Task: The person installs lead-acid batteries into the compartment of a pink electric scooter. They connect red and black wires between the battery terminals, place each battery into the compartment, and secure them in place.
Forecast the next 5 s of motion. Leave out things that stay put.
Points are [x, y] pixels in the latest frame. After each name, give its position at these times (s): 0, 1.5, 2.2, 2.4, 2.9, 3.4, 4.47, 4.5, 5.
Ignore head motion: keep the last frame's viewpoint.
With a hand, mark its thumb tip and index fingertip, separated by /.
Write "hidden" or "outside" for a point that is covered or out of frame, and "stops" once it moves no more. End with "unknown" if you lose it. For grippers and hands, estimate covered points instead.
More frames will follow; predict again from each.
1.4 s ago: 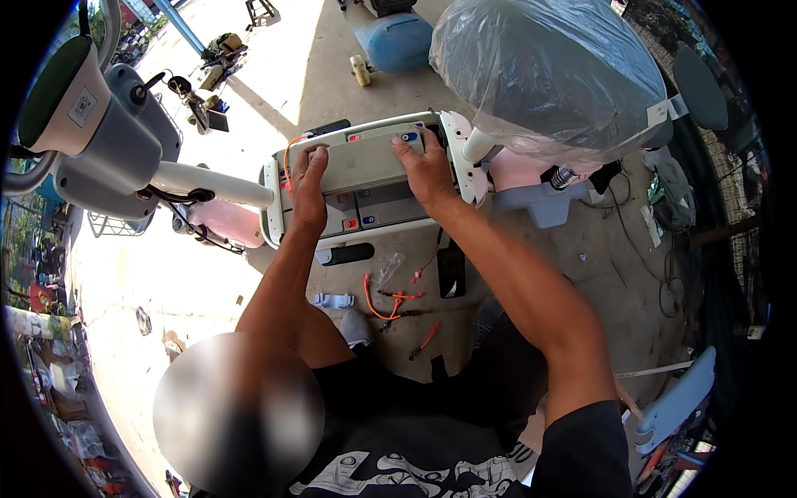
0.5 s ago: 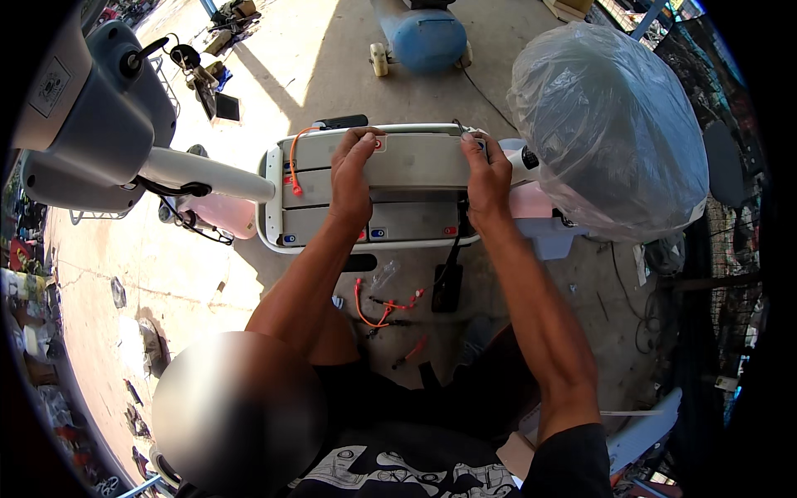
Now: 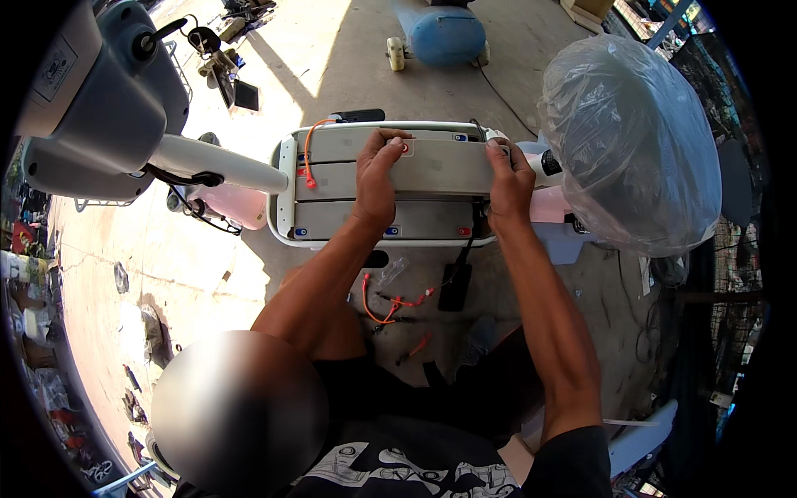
grey lead-acid battery: [442, 167] [435, 149] [426, 168] [423, 173] [424, 177] [421, 176] [425, 171] stops
left hand: [397, 141]/[409, 141] [389, 120]/[399, 122] [385, 143]/[394, 149] [386, 150]/[392, 155] [390, 153]/[396, 157] [383, 151]/[393, 155] stops
right hand: [492, 142]/[487, 143] [477, 122]/[473, 130] [464, 146]/[463, 150] [460, 152]/[465, 155] [455, 161]/[471, 157] [453, 161]/[471, 155] [459, 154]/[466, 153] [460, 153]/[464, 153] [482, 143]/[464, 155]

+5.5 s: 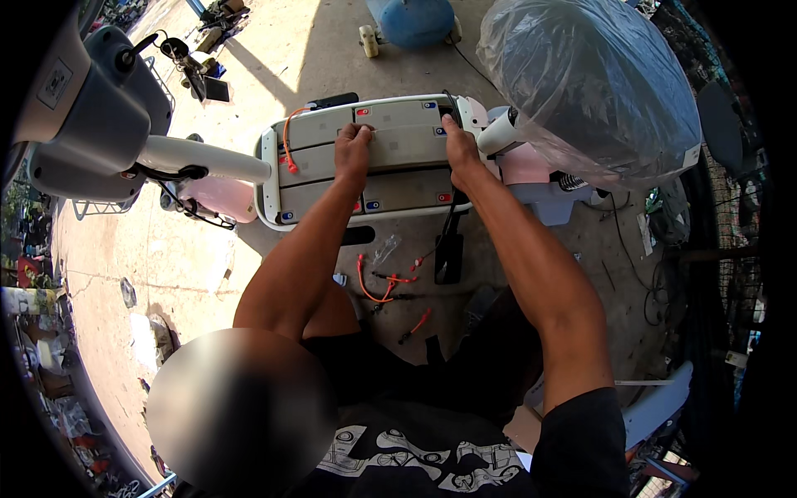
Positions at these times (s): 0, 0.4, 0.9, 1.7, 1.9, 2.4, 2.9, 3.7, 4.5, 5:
left hand: [366, 127]/[373, 130] [370, 132]/[377, 133] [356, 126]/[360, 119] [349, 150]/[346, 137] [357, 162]/[354, 139] [393, 195]/[376, 147] [394, 201]/[376, 149] [392, 200]/[375, 147] [389, 211]/[376, 159] unknown
right hand: [447, 115]/[434, 125] [437, 124]/[429, 130] [429, 135]/[429, 144] [447, 141]/[448, 154] [448, 145]/[448, 158] [447, 156]/[443, 164] [446, 162]/[441, 164] [446, 165]/[442, 169] [458, 163]/[454, 167] [462, 165]/[461, 171]

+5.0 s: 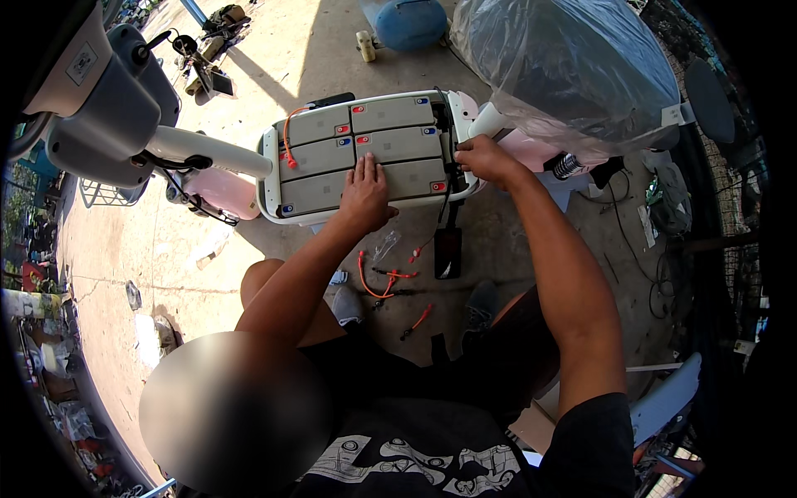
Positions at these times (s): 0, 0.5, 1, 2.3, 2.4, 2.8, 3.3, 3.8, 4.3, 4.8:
red and black power lead with red terminal cap: [431, 239] [431, 239] [431, 239] [431, 239] [431, 239] [431, 239] [431, 239] [431, 239] [436, 231] [423, 207]
right hand: [456, 157]/[455, 164] [457, 159]/[460, 163] [457, 159]/[460, 162] [460, 160]/[464, 161] [460, 159]/[465, 160] [461, 160]/[466, 160] [462, 161]/[468, 162] [467, 165]/[471, 169] stops

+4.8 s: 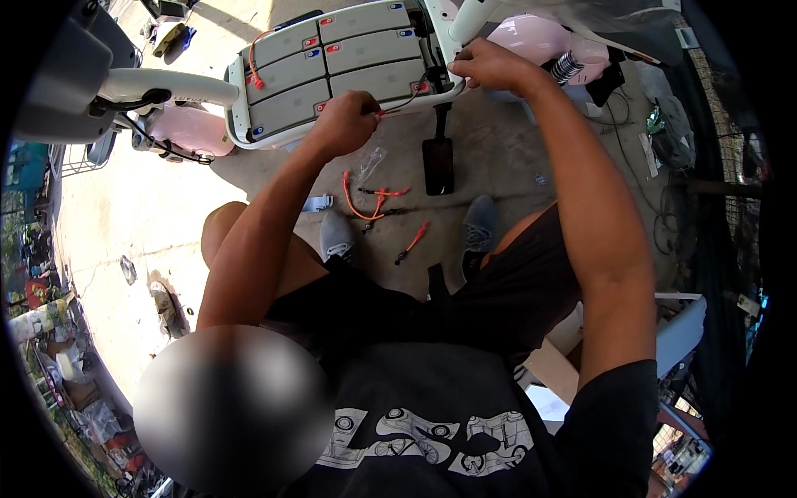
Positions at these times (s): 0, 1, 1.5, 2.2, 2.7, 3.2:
red and black power lead with red terminal cap: [402, 105] [428, 96] [423, 79] [407, 73] stops
small bag of screws: [540, 181] [540, 181] [540, 181] [540, 181] [540, 176] [509, 168]
left hand: [374, 115]/[372, 112] [404, 100]/[401, 80] [391, 94]/[387, 87] [369, 91]/[364, 93] [372, 90]/[368, 91] [377, 90]/[374, 91]
right hand: [448, 69]/[456, 73] [611, 129]/[598, 119] [606, 177]/[604, 180] [540, 184]/[547, 181] [537, 183]/[546, 181] [504, 173]/[512, 173]

